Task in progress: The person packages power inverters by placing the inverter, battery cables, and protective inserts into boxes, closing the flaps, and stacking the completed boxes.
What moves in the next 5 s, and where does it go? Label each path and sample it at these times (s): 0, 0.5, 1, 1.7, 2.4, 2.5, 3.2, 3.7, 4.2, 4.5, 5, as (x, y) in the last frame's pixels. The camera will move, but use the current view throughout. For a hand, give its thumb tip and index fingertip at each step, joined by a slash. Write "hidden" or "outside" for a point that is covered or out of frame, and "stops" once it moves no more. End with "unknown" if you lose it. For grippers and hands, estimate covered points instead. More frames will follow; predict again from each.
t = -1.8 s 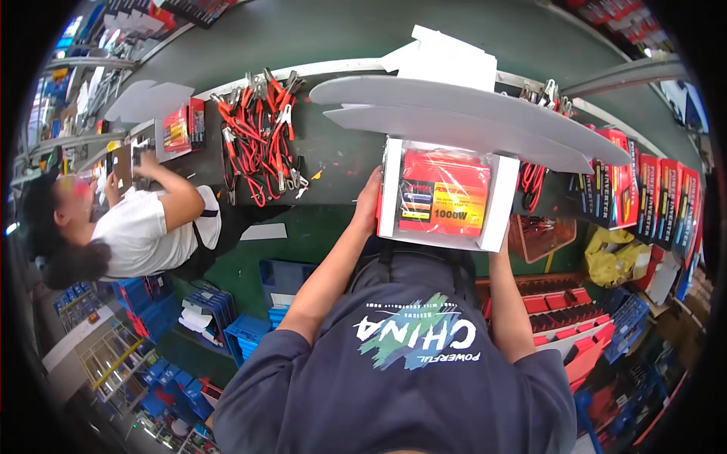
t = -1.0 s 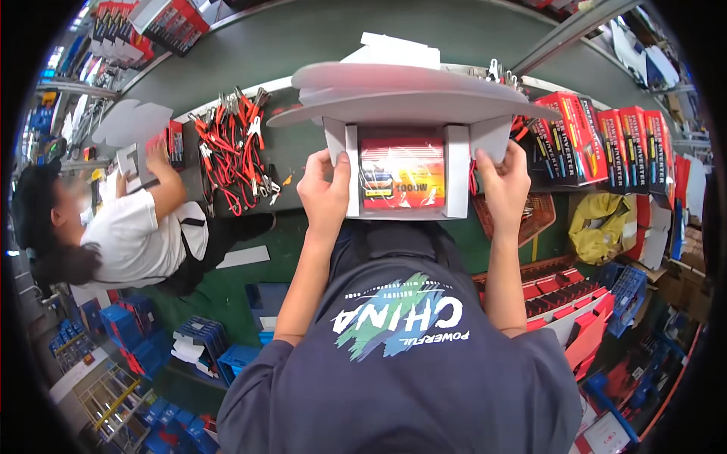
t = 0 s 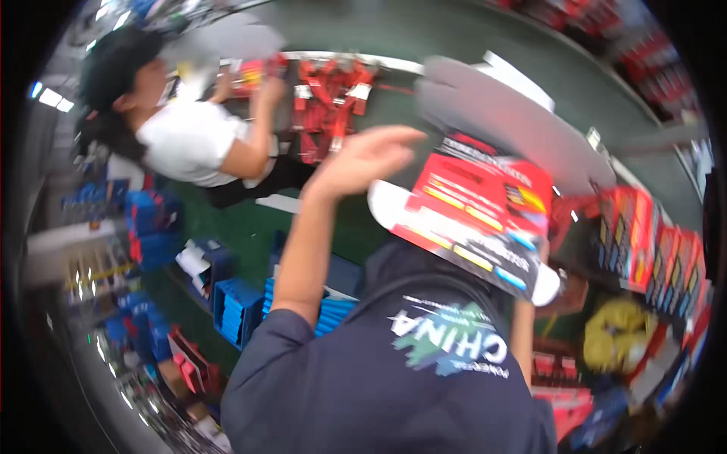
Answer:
red power inverter box: (475, 213) (485, 217) (470, 223) (471, 227) (478, 226) (474, 227) (471, 234) (473, 218) (493, 207) (487, 205) (481, 209)
left hand: (407, 155)/(416, 137) (451, 222)/(443, 178) (422, 197)/(421, 180) (406, 187)/(403, 193) (412, 181)/(409, 188) (407, 182)/(403, 191) (408, 185)/(412, 184) (410, 172)/(410, 175) (433, 177)/(426, 151) (422, 173)/(420, 151) (416, 165)/(407, 174)
right hand: (528, 237)/(531, 227) (526, 262)/(539, 248) (569, 287)/(551, 265) (543, 247)/(557, 229) (553, 252)/(557, 242) (549, 253)/(554, 243) (499, 295)/(542, 241) (507, 278)/(557, 230) (547, 257)/(573, 238) (550, 252)/(566, 233) (544, 258)/(566, 237)

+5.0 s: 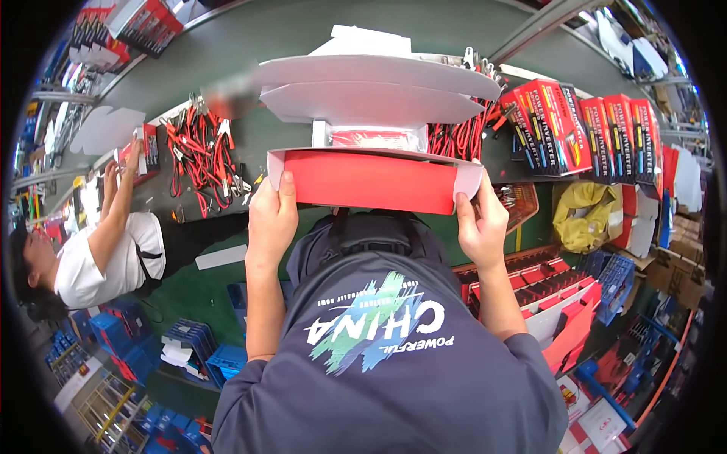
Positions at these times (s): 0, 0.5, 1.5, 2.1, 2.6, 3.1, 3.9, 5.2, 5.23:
red power inverter box: (370, 182) (391, 175) (405, 166) (393, 158) (399, 164) (394, 164) (378, 206) (581, 128) (581, 128)
left hand: (287, 174)/(287, 184) (299, 175)/(293, 156) (321, 152)/(305, 150) (324, 172)/(317, 127) (322, 172)/(329, 137) (354, 142)/(339, 140) (290, 191)/(284, 184) (433, 227)/(425, 200) (420, 223)/(410, 196)
right hand: (461, 194)/(475, 162) (465, 193)/(473, 162) (467, 185)/(473, 155) (440, 203)/(451, 165) (451, 177)/(453, 165) (418, 144)/(422, 132) (457, 202)/(437, 205) (517, 191)/(515, 186) (511, 188)/(509, 183)

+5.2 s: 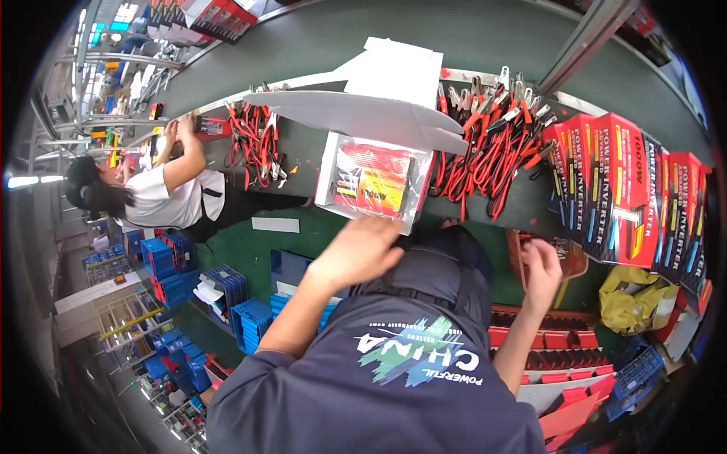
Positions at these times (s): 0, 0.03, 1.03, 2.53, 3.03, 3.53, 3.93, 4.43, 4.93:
red power inverter box: (209, 127) (209, 127) (209, 127) (209, 127) (209, 127) (287, 69) (276, 50) outside (645, 211)
left hand: (402, 258)/(405, 229) (391, 250)/(391, 221) (337, 214)/(326, 207) (313, 203)/(315, 198) (230, 96)/(240, 95) (279, 57)/(277, 58) (251, 49)/(261, 48) outside (593, 234)/(607, 182)
right hand: (531, 246)/(532, 240) (524, 242)/(525, 235) (386, 205)/(407, 179) (423, 79)/(432, 58) (522, 163)/(522, 154) (461, 283)/(465, 281) (442, 290)/(449, 290) (495, 290)/(495, 286) (469, 313)/(467, 311)

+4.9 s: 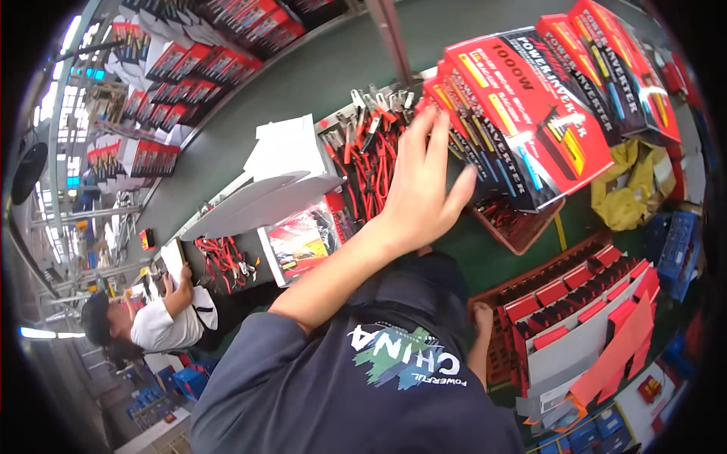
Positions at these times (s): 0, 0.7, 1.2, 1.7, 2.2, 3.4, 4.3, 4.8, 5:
red and black battery cable set: hidden hidden (396, 172) (428, 157) (419, 165) (423, 227) (285, 267) (252, 272) (248, 275)
left hand: (465, 175)/(442, 124) (323, 286)/(313, 271) (297, 286)/(289, 273) (293, 292)/(286, 279) (315, 297)/(307, 281) (318, 290)/(307, 270) (291, 299)/(286, 276) (244, 279)/(244, 255) (238, 296)/(244, 258)
right hand: (471, 301)/(469, 300) (372, 188)/(391, 174) (386, 172)/(394, 177) (424, 182)/(432, 179) (408, 174)/(418, 171) (461, 238)/(462, 232) (304, 259)/(306, 251) (263, 311)/(268, 270) (265, 309)/(264, 277)

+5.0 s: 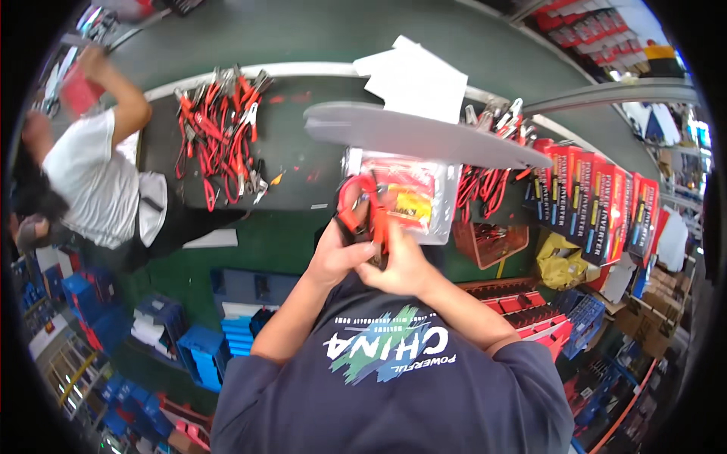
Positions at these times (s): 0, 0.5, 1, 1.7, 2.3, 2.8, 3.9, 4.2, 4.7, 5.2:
red and black battery cable set: (363, 213) (332, 240) (350, 243) (295, 203) (330, 224) hidden (347, 215) (385, 210) (432, 204) hidden
white cardboard insert: (415, 82) (415, 82) (408, 99) (382, 262) (352, 203) (365, 210) (360, 222) (386, 223) (444, 208) (456, 200)
left hand: (372, 246)/(370, 186) (358, 252)/(352, 226) (382, 249)/(359, 227) (298, 234)/(311, 180) (350, 234)/(329, 198) (370, 230)/(363, 199) (338, 198)/(341, 175) (378, 206)/(368, 179) (358, 230)/(354, 211) (435, 213)/(442, 204)
right hand: (359, 268)/(369, 222) (529, 54)/(510, 45) (426, 84)/(434, 63) (447, 241)/(447, 209) (372, 231)/(381, 180) (377, 217)/(372, 201) (364, 237)/(359, 201) (387, 231)/(384, 213) (433, 217)/(443, 202) (448, 208)/(470, 206)

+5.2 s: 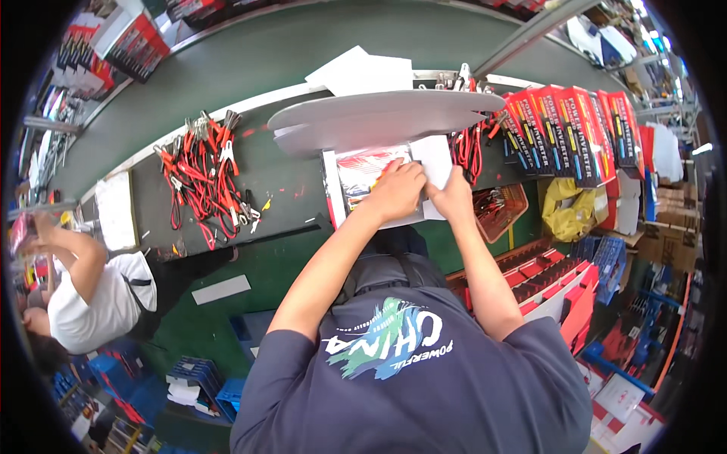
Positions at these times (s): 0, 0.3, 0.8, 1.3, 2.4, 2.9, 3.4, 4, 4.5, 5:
red power inverter box: (381, 182) (381, 182) (381, 182) (381, 182) (391, 184) (392, 188) (380, 182) (396, 195) (388, 197) (380, 190)
white cardboard insert: (434, 170) (425, 161) (426, 157) (419, 170) (426, 177) (430, 200) (426, 194) hidden hidden hidden
left hand: (418, 189)/(422, 179) (412, 193)/(411, 186) (420, 190)/(427, 170) (415, 183)/(414, 174) (331, 171)/(317, 169) (323, 198)/(321, 181) (326, 202)/(326, 187) (355, 201)/(349, 176) (355, 210)/(347, 184) (322, 155)/(333, 157)
right hand: (430, 181)/(450, 173) (420, 185)/(433, 167) (420, 174)/(441, 154) (414, 206)/(414, 182) (441, 157)/(444, 152) (447, 182)/(446, 174) (446, 180)/(440, 168) (460, 172)/(451, 171) (439, 192)/(436, 190) (471, 159)/(472, 147)

